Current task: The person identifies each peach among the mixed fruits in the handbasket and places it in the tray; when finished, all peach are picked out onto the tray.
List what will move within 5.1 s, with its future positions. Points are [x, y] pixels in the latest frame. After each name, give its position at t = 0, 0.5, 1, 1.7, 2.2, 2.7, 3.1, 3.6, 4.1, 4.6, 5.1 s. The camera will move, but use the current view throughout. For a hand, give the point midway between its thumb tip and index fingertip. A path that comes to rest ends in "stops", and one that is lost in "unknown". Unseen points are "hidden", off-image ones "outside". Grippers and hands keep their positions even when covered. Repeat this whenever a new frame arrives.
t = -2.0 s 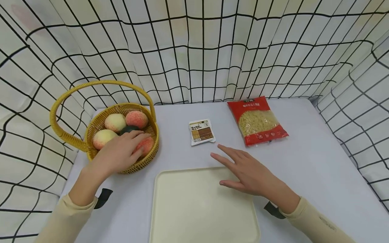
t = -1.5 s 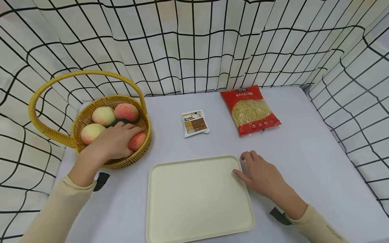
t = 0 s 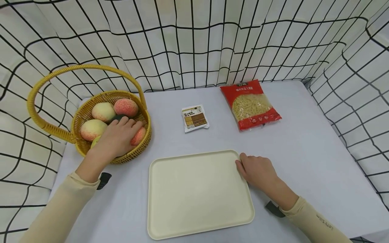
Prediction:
orange-pink speckled peach: [138, 136] [133, 129] [138, 126] [168, 139] [196, 155] [217, 166] [222, 168] [224, 169] [227, 168] stops
left hand: [133, 135] [128, 129] [133, 125] [165, 138] [192, 154] [211, 163] [216, 166] [219, 169] stops

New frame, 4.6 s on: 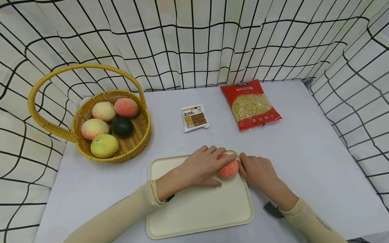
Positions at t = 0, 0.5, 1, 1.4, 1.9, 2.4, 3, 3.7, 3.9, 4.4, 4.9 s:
left hand: [220, 170] [219, 168] [207, 160] [184, 142] [143, 122] [125, 110] [122, 102] [127, 105] [127, 106] stops

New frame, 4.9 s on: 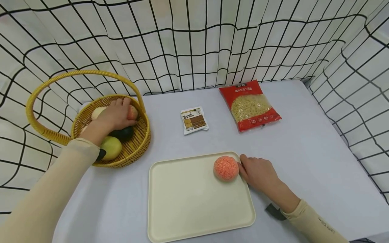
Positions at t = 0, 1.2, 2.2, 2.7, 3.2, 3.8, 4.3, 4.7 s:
pink and cream peach: [130, 113] [131, 113] [124, 111] [124, 114] [131, 118] [142, 126] [150, 132] [159, 138]
left hand: [126, 113] [126, 113] [122, 110] [125, 112] [133, 117] [146, 124] [155, 131] [163, 138]

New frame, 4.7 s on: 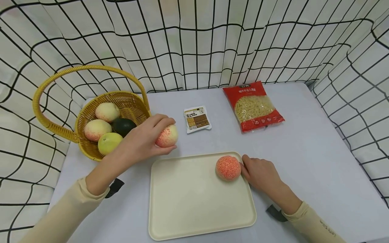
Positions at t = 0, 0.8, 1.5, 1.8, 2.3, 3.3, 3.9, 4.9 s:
pink and cream peach: [167, 135] [178, 146] [187, 155] [189, 158] [192, 164] [193, 169] [195, 165] [201, 171]
left hand: [167, 135] [178, 147] [187, 155] [189, 158] [191, 163] [193, 168] [193, 166] [153, 127]

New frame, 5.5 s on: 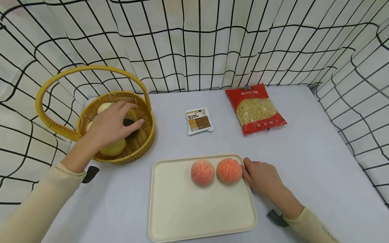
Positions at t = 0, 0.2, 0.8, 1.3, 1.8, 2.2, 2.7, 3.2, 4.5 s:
pale cream peach: [106, 108] [108, 109] [112, 111] [112, 113] [115, 113] [113, 112] [113, 110] [113, 110] [117, 115]
left hand: [133, 115] [127, 111] [108, 108] [106, 112] [109, 113] [108, 111] [109, 111] [109, 108] [114, 115]

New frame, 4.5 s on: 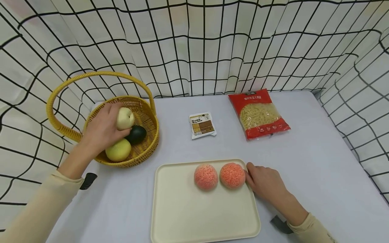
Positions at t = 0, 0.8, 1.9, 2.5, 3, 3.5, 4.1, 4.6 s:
pale cream peach: [124, 118] [138, 121] [182, 141] [201, 160] [218, 174] [230, 189] [237, 200] [235, 210]
left hand: [120, 118] [134, 121] [177, 141] [197, 160] [213, 172] [222, 187] [229, 200] [228, 211]

